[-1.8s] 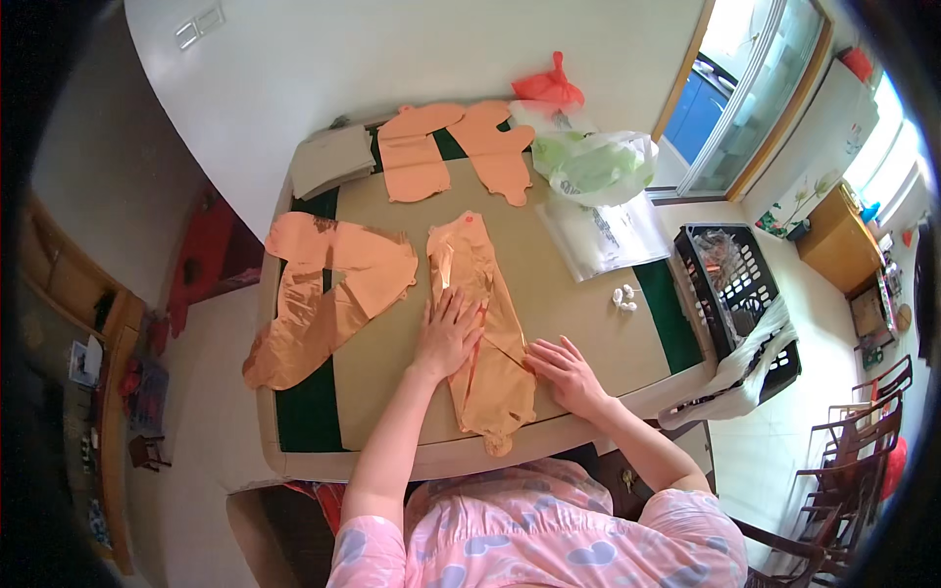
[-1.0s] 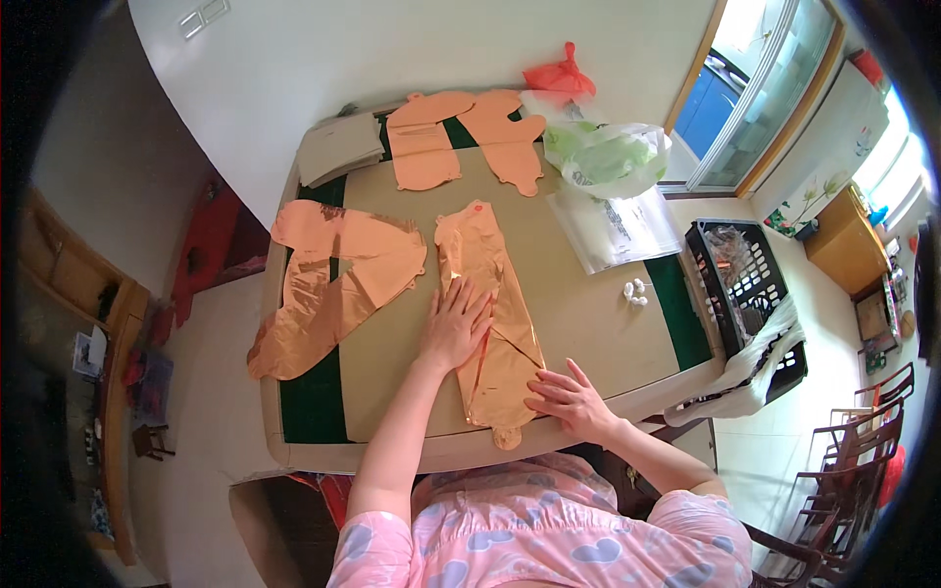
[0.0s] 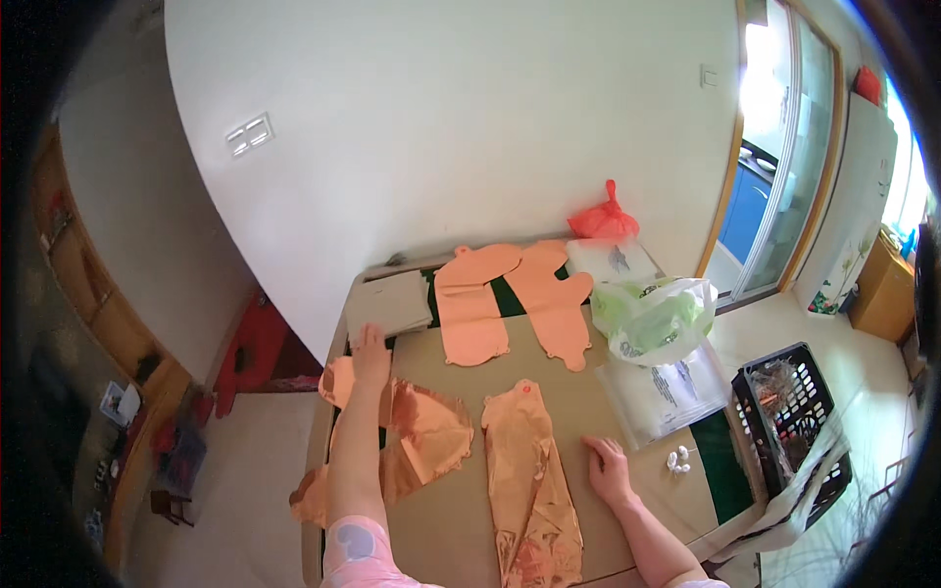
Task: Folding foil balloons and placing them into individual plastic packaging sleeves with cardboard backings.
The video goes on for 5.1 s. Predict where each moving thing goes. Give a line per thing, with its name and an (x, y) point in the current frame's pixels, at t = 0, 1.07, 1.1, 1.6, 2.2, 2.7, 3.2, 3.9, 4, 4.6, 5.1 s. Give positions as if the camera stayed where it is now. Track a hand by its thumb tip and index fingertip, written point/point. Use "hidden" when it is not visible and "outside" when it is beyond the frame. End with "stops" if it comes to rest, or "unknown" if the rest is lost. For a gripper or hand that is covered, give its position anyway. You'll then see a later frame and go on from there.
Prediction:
rose-gold foil balloon: (529, 485) (529, 485) (529, 485) (529, 485) (529, 485) (522, 418) (540, 489) (537, 517) (538, 515) (539, 513) (538, 506)
grey cardboard backing sheet: (388, 306) (386, 307) (384, 310) (478, 414) (526, 514) (535, 516) (535, 536) (525, 527) (525, 527) (525, 527) (544, 514)
left hand: (383, 352)/(374, 329) (364, 340)/(360, 339) (366, 341)/(362, 339) (424, 459)/(435, 441) (517, 537)/(510, 510) (519, 533)/(515, 508) (519, 535)/(515, 510) (494, 526)/(482, 496) (489, 519)/(478, 491) (516, 500)/(504, 473) (513, 500)/(502, 473)
right hand: (593, 453)/(586, 440) (586, 457)/(579, 449) (586, 457)/(579, 449) (582, 441)/(578, 433) (566, 512)/(559, 489) (551, 438)/(556, 429) (579, 465)/(572, 462) (534, 492)/(525, 470) (535, 492)/(525, 470) (534, 507)/(527, 482) (583, 524)/(574, 509)

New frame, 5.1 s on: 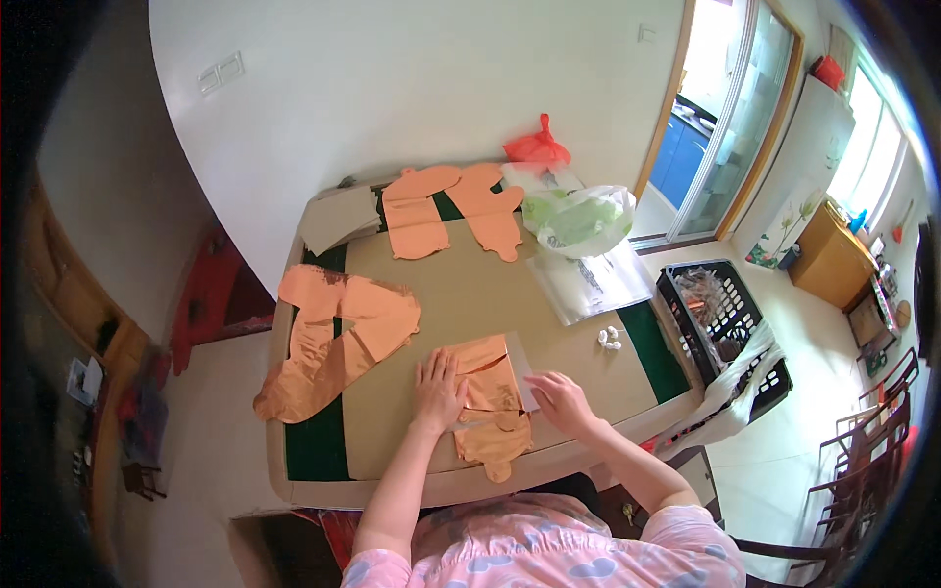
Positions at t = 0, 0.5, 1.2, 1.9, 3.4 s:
rose-gold foil balloon: (488, 398) (484, 404) (488, 395) (485, 366) (478, 350)
grey cardboard backing sheet: (493, 381) (487, 381) (487, 381) (492, 403) (489, 417)
left hand: (465, 383)/(452, 357) (460, 378)/(448, 353) (454, 375)/(444, 351) (450, 353)/(441, 331) (450, 322)/(446, 319)
right hand: (530, 397)/(521, 382) (460, 369)/(452, 345) (525, 345)/(521, 337) (540, 350)/(546, 339) (501, 411)/(497, 391)

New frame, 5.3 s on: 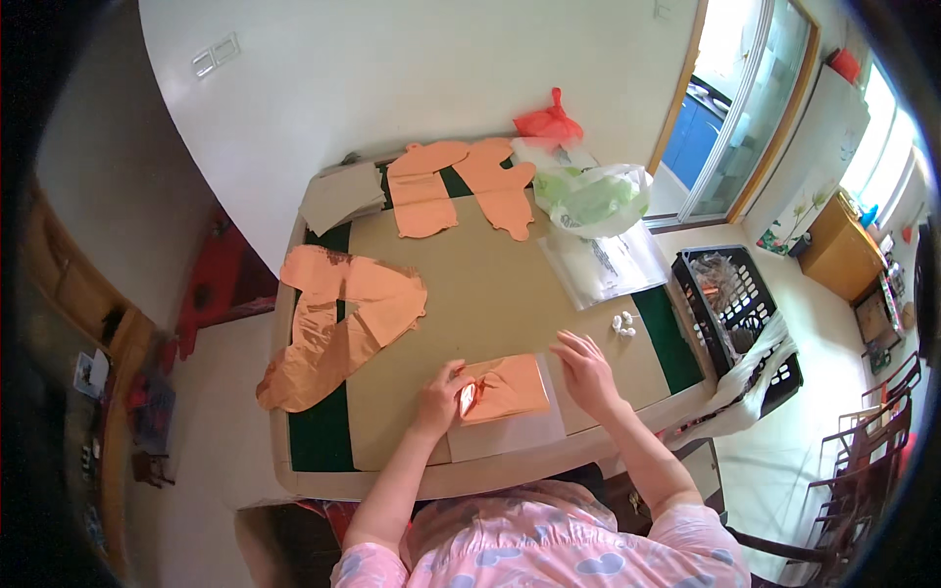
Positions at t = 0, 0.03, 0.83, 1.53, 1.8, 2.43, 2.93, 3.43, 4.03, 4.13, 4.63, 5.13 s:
grey cardboard backing sheet: (507, 426) (507, 426) (507, 426) (507, 426) (507, 426) (507, 426) (519, 426) (600, 364) (490, 374) stops
left hand: (467, 387)/(472, 381) (467, 387)/(472, 381) (453, 377)/(447, 361) (495, 413)/(479, 389) (486, 393)/(471, 362) unknown
right hand: (556, 365)/(548, 355) (550, 354)/(542, 343) (500, 390)/(494, 364) (501, 392)/(493, 366) (499, 392)/(493, 365) (534, 449)/(523, 419) (558, 397)/(561, 389) (656, 351)/(655, 342) (548, 366)/(550, 347) (518, 387)/(520, 356) unknown

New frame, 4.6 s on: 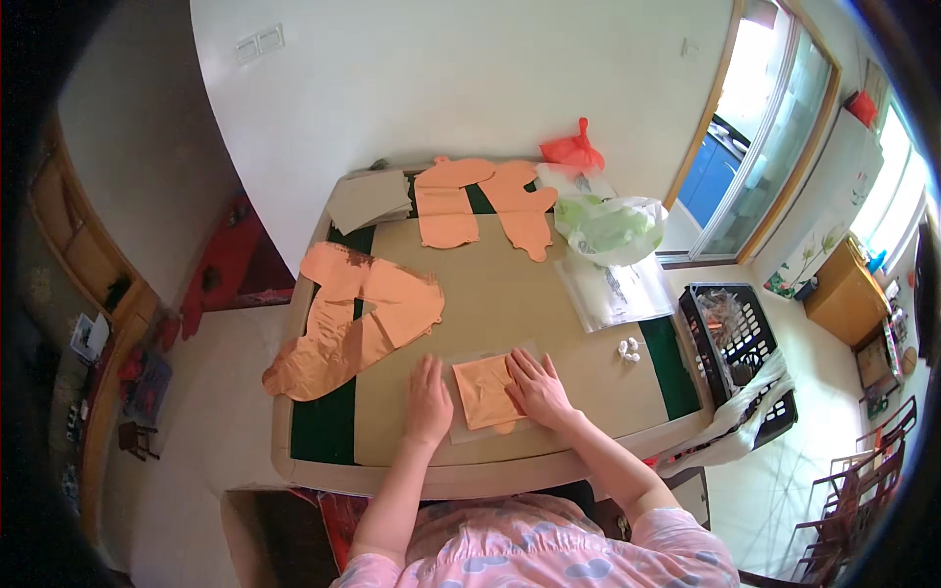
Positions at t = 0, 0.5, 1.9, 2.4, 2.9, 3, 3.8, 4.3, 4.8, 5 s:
rose-gold foil balloon: (506, 406) (505, 406) (497, 390) (500, 385) stops
left hand: (447, 383)/(435, 359) (504, 400)/(493, 368) (500, 417)/(494, 381) (492, 404)/(493, 379) stops

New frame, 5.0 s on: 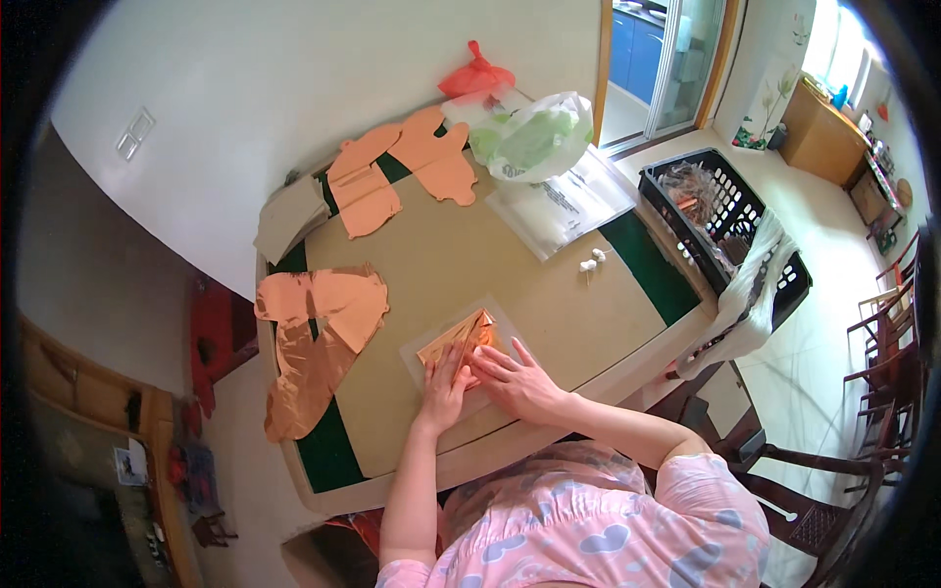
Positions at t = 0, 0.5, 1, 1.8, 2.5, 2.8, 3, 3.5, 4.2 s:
rose-gold foil balloon: (468, 344) (467, 343) (470, 346) (448, 356) (458, 349) (459, 348) (459, 349) (462, 348) (485, 354)
left hand: (466, 371)/(460, 342) (472, 375)/(465, 343) (475, 381)/(472, 347) (475, 378)/(457, 341) (474, 353)/(457, 326) unknown
right hand: (494, 396)/(475, 375) (491, 386)/(481, 365) (498, 397)/(484, 381) (467, 347)/(457, 319) (470, 344)/(459, 320) (470, 346)/(459, 319) (469, 347)/(460, 319) (466, 346)/(458, 317) (522, 333)/(495, 316)

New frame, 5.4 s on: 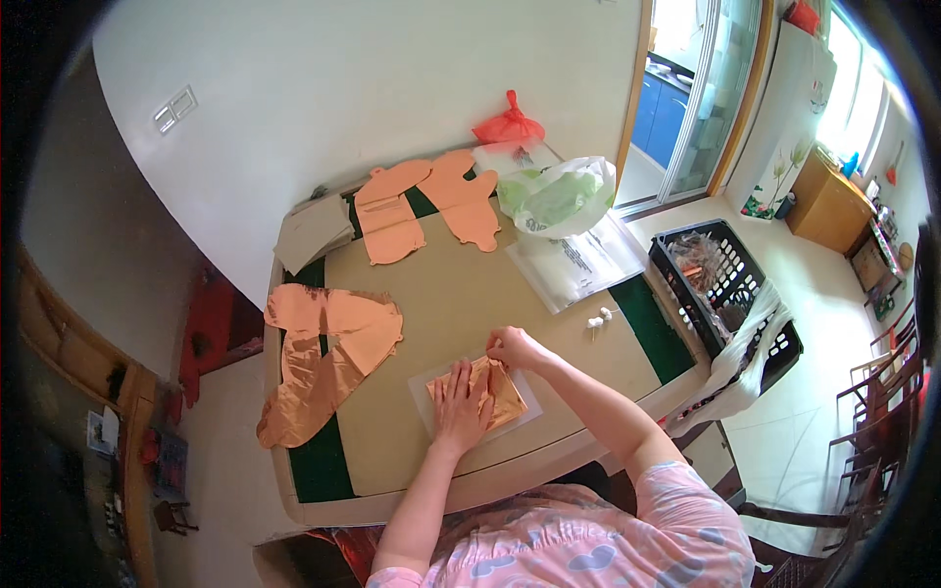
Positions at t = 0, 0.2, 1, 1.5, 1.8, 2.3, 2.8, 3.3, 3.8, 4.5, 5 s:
clear plastic sleeve with printed text: hidden hidden (573, 262) (573, 262) (573, 262) (574, 259) (463, 291) (451, 297) (458, 300) (624, 266) (570, 285)
left hand: (490, 401)/(481, 369) (490, 401)/(483, 371) (426, 388)/(423, 383) (458, 386)/(445, 365) (490, 401)/(461, 368) unknown
right hand: (486, 355)/(490, 350) (491, 358)/(496, 353) (499, 386)/(489, 358) (498, 382)/(488, 359) (497, 386)/(491, 359) (558, 291)/(566, 280) (500, 308)/(496, 301) (483, 299)/(499, 282) (493, 290)/(503, 284) (645, 277)/(641, 282) (565, 294)/(560, 284)

